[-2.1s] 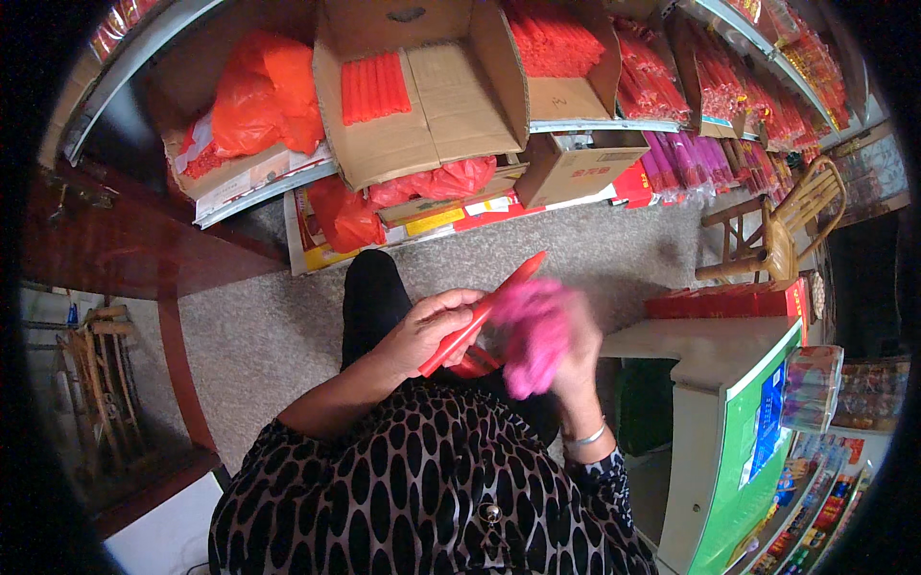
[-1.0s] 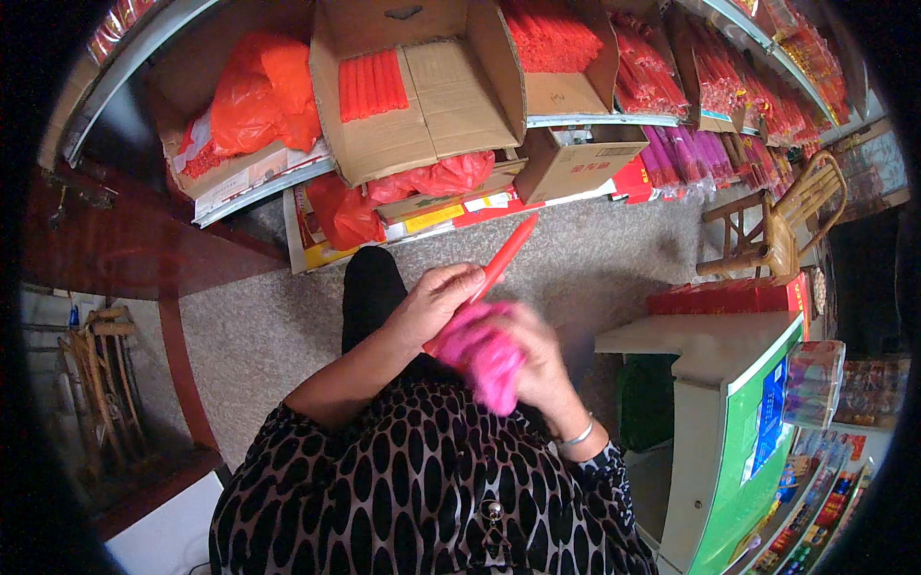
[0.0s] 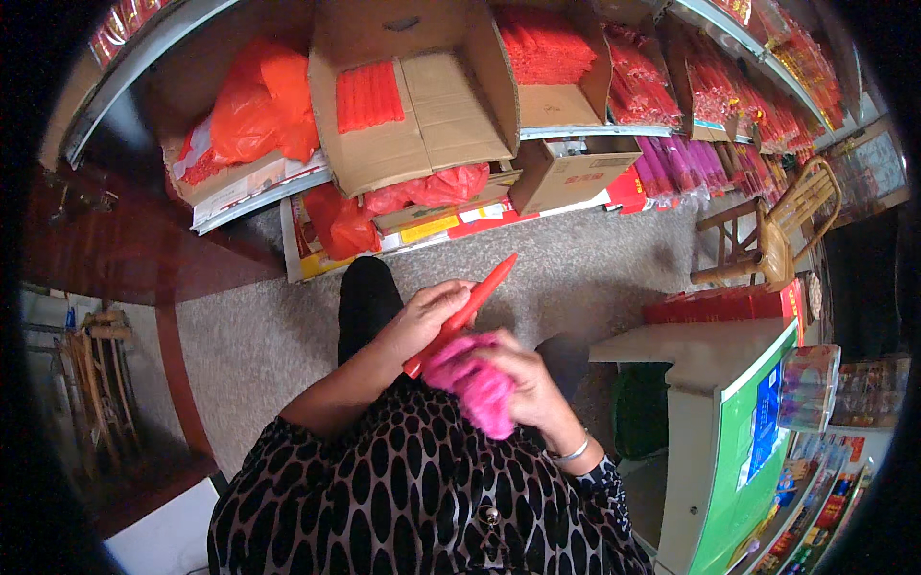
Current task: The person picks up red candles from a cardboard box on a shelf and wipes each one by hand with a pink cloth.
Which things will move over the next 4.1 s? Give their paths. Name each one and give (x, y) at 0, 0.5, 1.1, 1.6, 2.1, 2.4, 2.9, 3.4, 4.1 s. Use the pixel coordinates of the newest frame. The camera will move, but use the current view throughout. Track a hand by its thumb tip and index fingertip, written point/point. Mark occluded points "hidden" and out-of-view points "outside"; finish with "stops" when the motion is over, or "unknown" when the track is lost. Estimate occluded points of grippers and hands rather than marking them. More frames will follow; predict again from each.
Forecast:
pink cloth: (475, 379) (527, 334) (498, 342) (494, 342) (497, 339) (501, 344) (501, 343) (501, 343) (509, 348)
red taper candle: (465, 312) (463, 301) (501, 29) hidden hidden hidden hidden hidden hidden
red taper candle: (368, 96) (368, 96) hidden hidden hidden (384, 85) (385, 83) (382, 88) (388, 99)
red taper candle: (378, 95) (378, 95) hidden hidden hidden (395, 82) (394, 80) (401, 97) (403, 98)
red taper candle: (387, 93) (387, 93) hidden hidden hidden (405, 82) (406, 85) stops
red taper candle: (396, 92) (396, 92) hidden hidden hidden (414, 81) (430, 79) (422, 86) (422, 86)
red taper candle: (350, 101) (350, 101) hidden hidden hidden (364, 90) (368, 94) stops
left hand: (464, 290)/(480, 287) (461, 285)/(482, 272) (511, 16)/(497, 20) (508, 37)/(498, 23) (395, 95)/(361, 86) (409, 115)/(381, 97) (428, 136)/(403, 108) (402, 133)/(392, 115) (399, 147)/(391, 139)
right hand: (475, 388)/(472, 360) (534, 317)/(534, 313) (499, 326)/(503, 317) (495, 324)/(496, 316) (500, 323)/(502, 315) (503, 327)/(506, 320) (500, 326)/(501, 320) (500, 324)/(501, 319) (511, 332)/(510, 325)

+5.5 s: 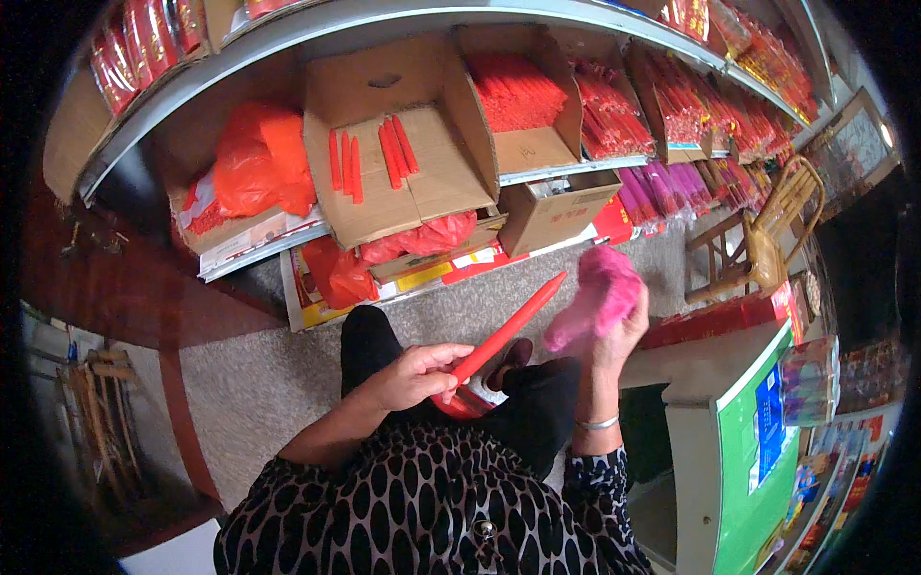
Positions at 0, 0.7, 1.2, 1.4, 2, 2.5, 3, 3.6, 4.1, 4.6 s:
pink cloth: (599, 295) (588, 333) (486, 394) (515, 374) (539, 349) (481, 397) (475, 404) (473, 405) (480, 403) (506, 380)
red taper candle: (502, 336) (515, 338) (512, 324) (502, 324) (492, 334) (488, 333) (483, 325) (484, 328) (475, 328) (469, 335)
left hand: (454, 382)/(476, 348) (453, 375)/(486, 351) (457, 340)/(458, 349) (453, 344)/(457, 357) (455, 347)/(457, 368) (452, 342)/(460, 351) (458, 342)/(470, 338) (454, 338)/(470, 339) (455, 331)/(463, 331) (455, 341)/(471, 333)
right hand: (606, 288)/(614, 273) (621, 309)/(607, 303) (477, 383)/(492, 363) (517, 364)/(525, 349) (535, 347)/(547, 328) (480, 410)/(485, 379) (477, 412)/(480, 391) (476, 417)/(476, 389) (483, 408)/(483, 385) (506, 381)/(512, 357)

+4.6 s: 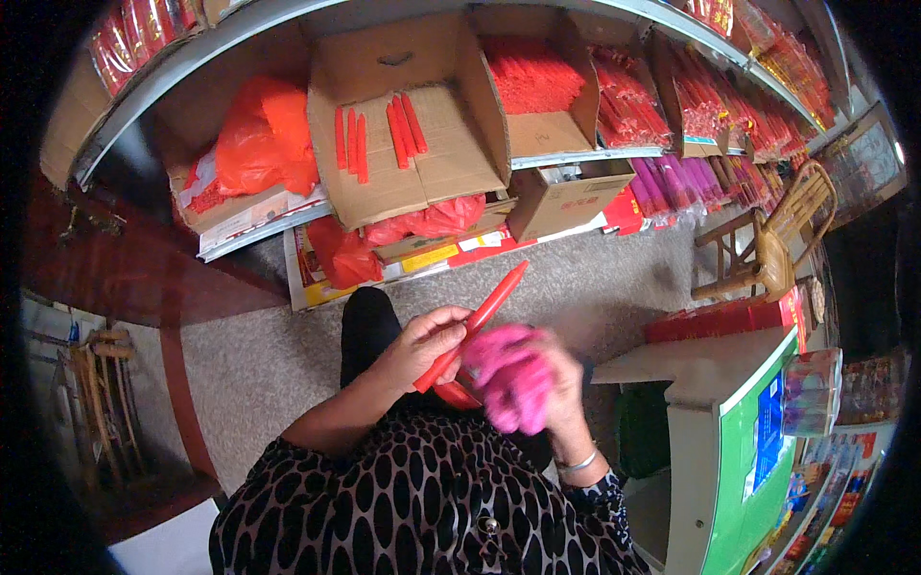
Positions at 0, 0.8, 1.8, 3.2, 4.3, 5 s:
pink cloth: (509, 374) (541, 345) (466, 412) (557, 333) (518, 368) (508, 362)
red taper candle: (473, 325) (474, 342) (459, 328) (451, 342) (495, 80) (481, 59)
left hand: (459, 330)/(476, 322) (465, 338)/(482, 340) (461, 311)/(470, 313) (459, 319)/(477, 327) (503, 77)/(496, 52) (485, 51)/(482, 39)
right hand: (510, 375)/(517, 350) (544, 340)/(549, 323) (470, 420)/(466, 388) (562, 325)/(566, 314) (523, 353)/(525, 346) (516, 345)/(516, 343)

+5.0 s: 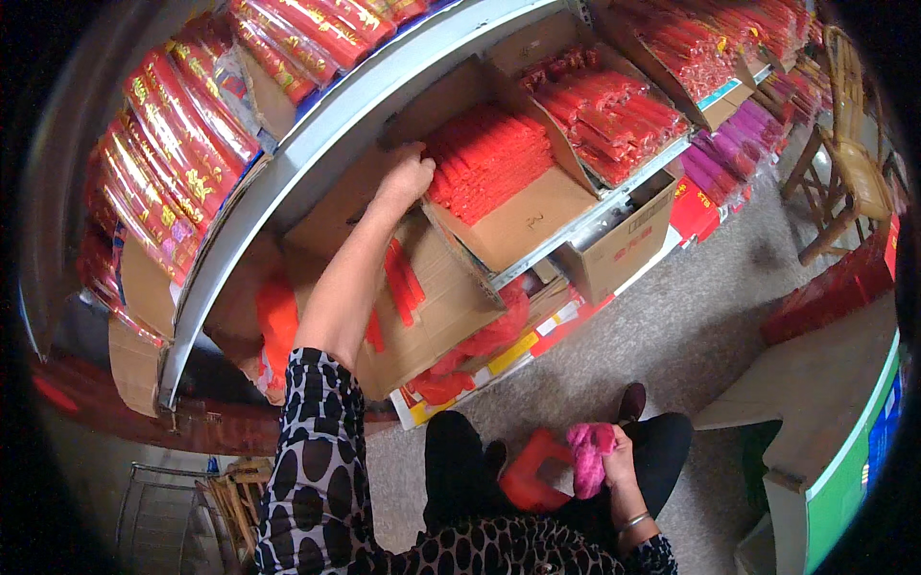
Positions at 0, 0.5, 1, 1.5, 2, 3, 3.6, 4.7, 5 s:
pink cloth: (589, 456) (588, 456) (598, 456) (602, 454) (494, 499) (520, 516) (511, 533) (529, 527) (552, 482)
red taper candle: (397, 295) (397, 295) (393, 293) (375, 312) (474, 445) (477, 481) (476, 483) (488, 487) (470, 495)
left hand: (427, 161)/(421, 146) (434, 287)/(406, 266) (430, 306)/(409, 284) (386, 316)/(379, 298) (470, 446)/(484, 436) (485, 477)/(501, 467) (485, 485)/(500, 480) (490, 486)/(507, 483) (479, 495)/(500, 478)
right hand: (595, 435)/(595, 433) (590, 439)/(592, 434) (598, 440)/(598, 435) (604, 438)/(601, 436) (500, 501)/(493, 481) (523, 510)/(526, 493) (515, 526)/(514, 512) (528, 525)/(531, 508) (554, 476)/(557, 468)

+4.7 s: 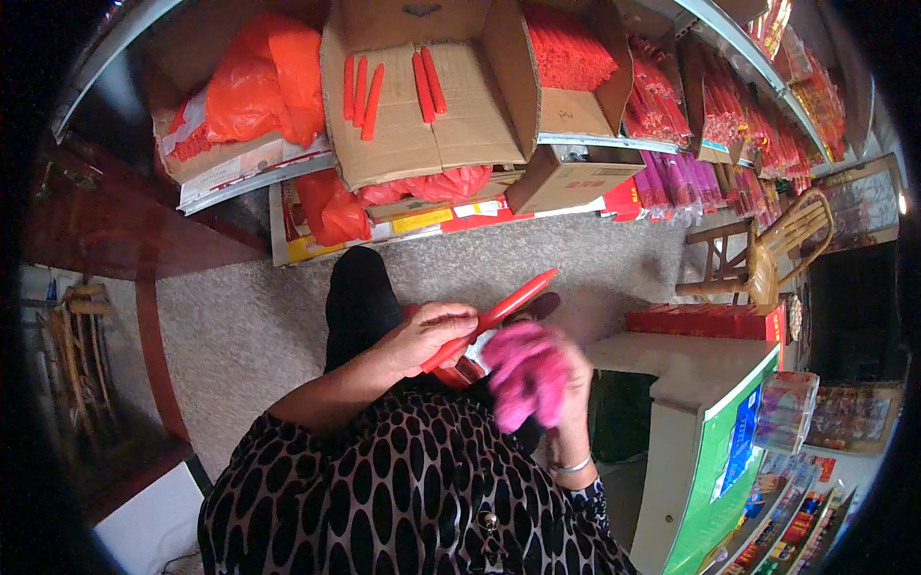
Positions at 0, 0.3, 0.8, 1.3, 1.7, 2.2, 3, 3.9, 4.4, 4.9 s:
pink cloth: (527, 371) (560, 324) (518, 347) (470, 387) (523, 355) (574, 325) (509, 356) (495, 347) stops
red taper candle: (491, 318) (480, 321) (474, 327) (470, 323) (459, 316) (464, 335) (523, 108) (589, 37) hidden hidden
left hand: (472, 322)/(481, 325) (467, 328)/(483, 316) (464, 318)/(481, 314) (464, 311)/(480, 312) (456, 305)/(473, 300) (460, 323)/(477, 324) (529, 105)/(534, 78) (583, 55)/(577, 24) (601, 62)/(590, 44) (682, 173)/(680, 167)
right hand: (528, 368)/(531, 349) (568, 316)/(568, 310) (523, 340)/(528, 326) (482, 382)/(486, 357) (525, 354)/(526, 336) (584, 315)/(580, 307) (519, 339)/(518, 333) (501, 331)/(500, 326) stops

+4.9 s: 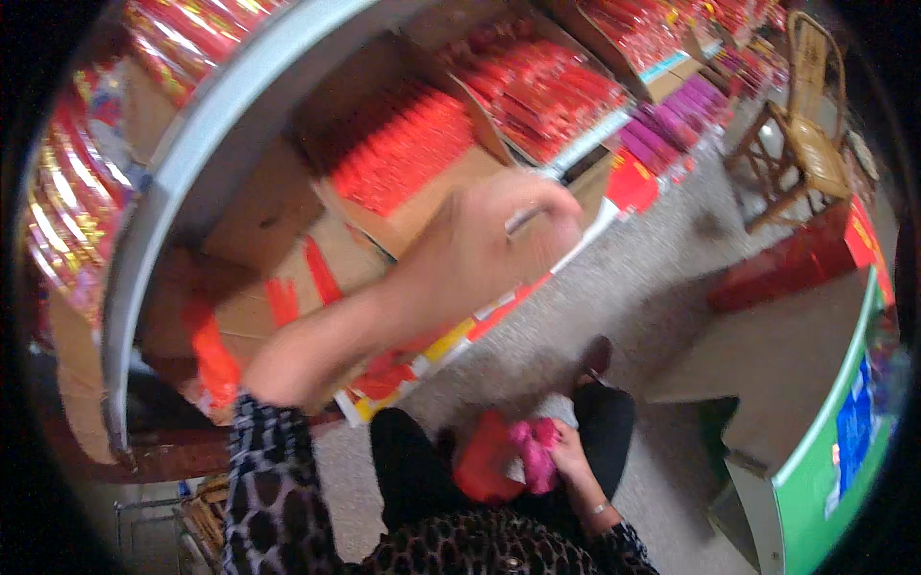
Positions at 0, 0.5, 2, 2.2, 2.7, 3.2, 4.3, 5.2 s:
pink cloth: (535, 451) (536, 454) (549, 452) (556, 445) (520, 447) (520, 427) (560, 463) (463, 541)
red taper candle: (318, 276) (318, 276) (318, 276) (328, 269) (381, 436) (406, 497) (416, 519) (424, 520)
left hand: (564, 249)/(569, 227) outside (350, 285)/(338, 279) (361, 281)/(352, 275) (395, 455)/(405, 430) (419, 507)/(434, 484) (422, 506)/(445, 511) (433, 503)/(450, 505)
right hand: (535, 436)/(534, 427) (534, 438)/(533, 429) (546, 436)/(543, 430) (552, 431)/(551, 424) (521, 438)/(519, 429) (521, 429)/(523, 413) (565, 468)/(569, 445) (473, 536)/(467, 522)

